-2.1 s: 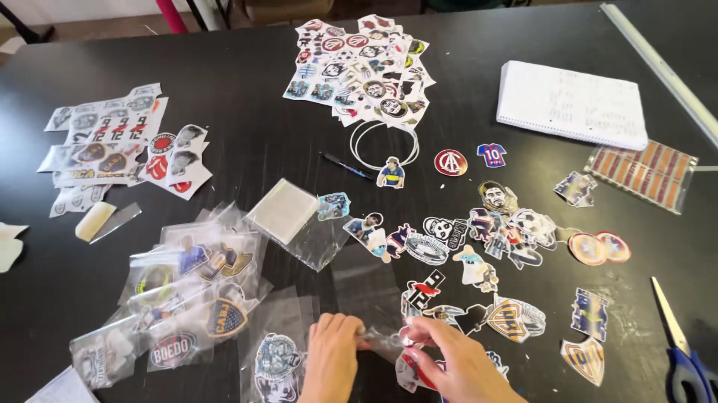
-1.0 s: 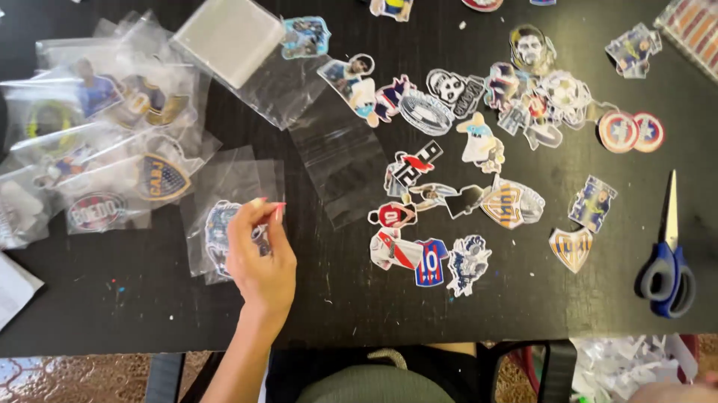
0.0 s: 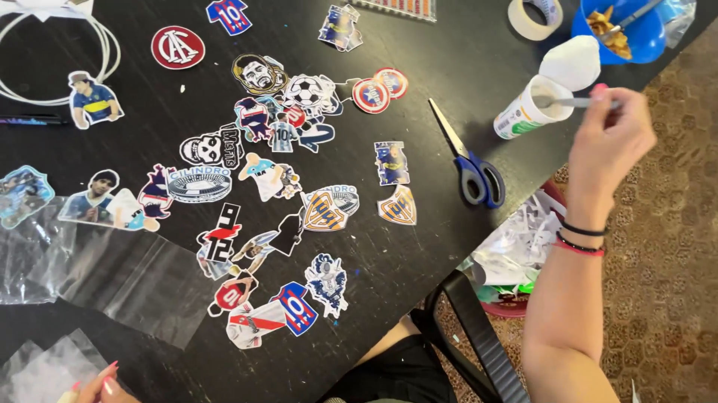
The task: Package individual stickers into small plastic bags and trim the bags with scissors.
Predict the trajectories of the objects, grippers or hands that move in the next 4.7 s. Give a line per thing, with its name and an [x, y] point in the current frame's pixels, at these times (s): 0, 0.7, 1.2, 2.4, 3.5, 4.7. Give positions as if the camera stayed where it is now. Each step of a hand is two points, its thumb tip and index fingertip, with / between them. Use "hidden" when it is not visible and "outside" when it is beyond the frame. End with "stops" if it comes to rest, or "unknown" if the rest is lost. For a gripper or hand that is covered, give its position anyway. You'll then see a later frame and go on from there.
white yogurt cup: [533, 107] [490, 117] [484, 112] [481, 108] [481, 108] [470, 89]
metal spoon: [574, 102] [517, 123] [518, 114] hidden [501, 109] [515, 95]
left hand: [109, 383]/[118, 371] [209, 321]/[204, 316] [136, 372]/[156, 356] [182, 340]/[196, 331] [170, 352]/[191, 340] [170, 356]/[170, 354]
right hand: [603, 87]/[597, 99] [534, 105]/[525, 117] [560, 101]/[540, 108] unknown

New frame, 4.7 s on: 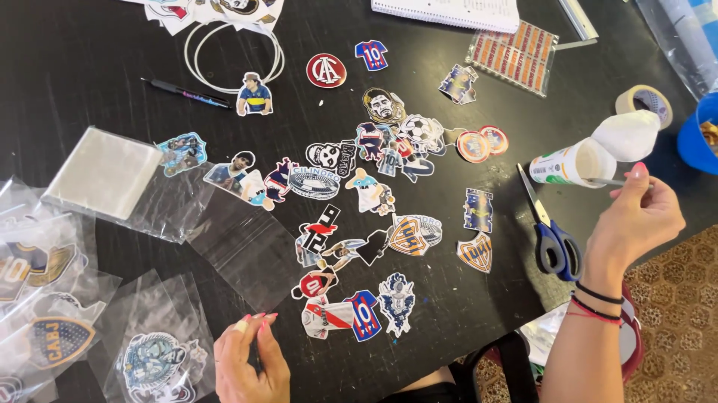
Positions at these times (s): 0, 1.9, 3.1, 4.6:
clear plastic bag: [249, 249] [249, 249] [249, 249] outside
left hand: [260, 322]/[259, 321] [252, 310]/[263, 308] [256, 310]/[256, 290] outside

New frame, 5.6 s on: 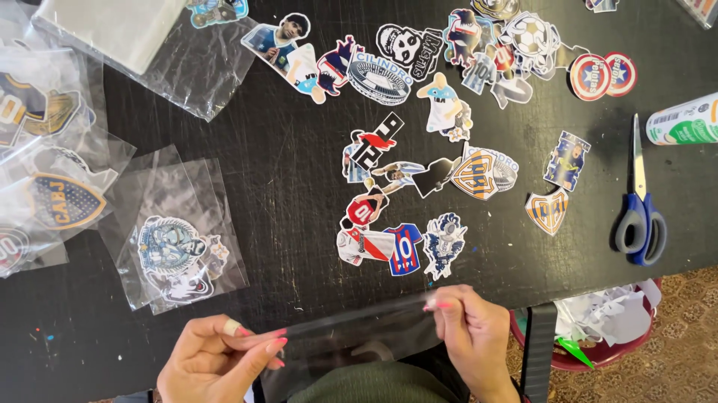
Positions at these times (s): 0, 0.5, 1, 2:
clear plastic bag: [350, 345] [355, 329] [352, 314] [365, 321]
left hand: [277, 339]/[247, 333] [277, 329]/[247, 314] [271, 314]/[243, 295] [279, 314]/[244, 298]
right hand: [445, 296]/[429, 307] [441, 291]/[450, 273] [446, 285]/[461, 243] [458, 282]/[477, 253]

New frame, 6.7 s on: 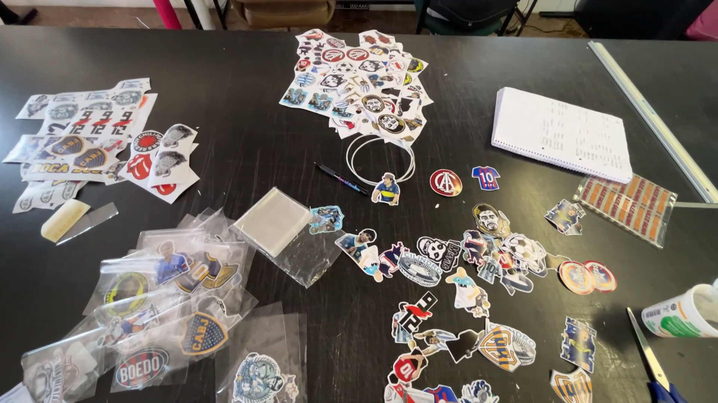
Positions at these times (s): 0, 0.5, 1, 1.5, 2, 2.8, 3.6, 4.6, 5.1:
black and white skull sticker: [439, 251] [439, 251] [439, 251] [439, 251] [434, 257] [422, 338] [411, 365] [406, 366] [378, 373]

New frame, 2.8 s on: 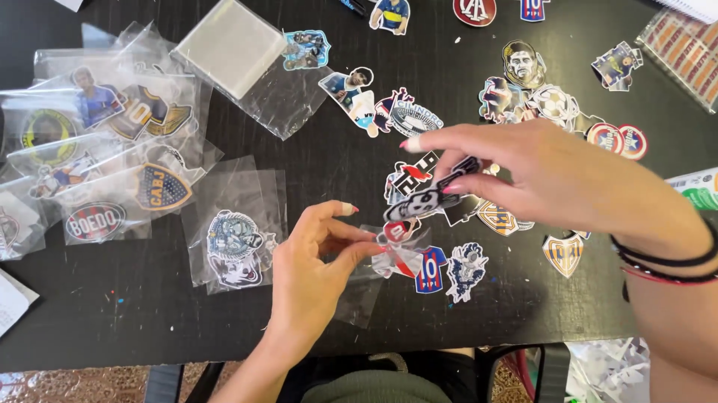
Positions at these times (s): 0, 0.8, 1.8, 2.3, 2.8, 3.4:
clear plastic bag: [368, 280] [360, 297] [358, 271] [371, 287] [370, 281] [366, 257]
black and white skull sticker: [432, 195] [418, 225] [415, 227] [376, 233] [373, 245] [372, 265]
left hand: [373, 243]/[354, 213] [361, 242]/[337, 208] [353, 239]/[324, 208] [364, 238]/[337, 201] [356, 234]/[323, 202] [383, 311]/[343, 216]
right hand: [453, 190]/[411, 148] [510, 211]/[400, 199] [490, 224]/[387, 197] [369, 227]/[342, 183] [371, 224]/[361, 174] [430, 278]/[392, 233]

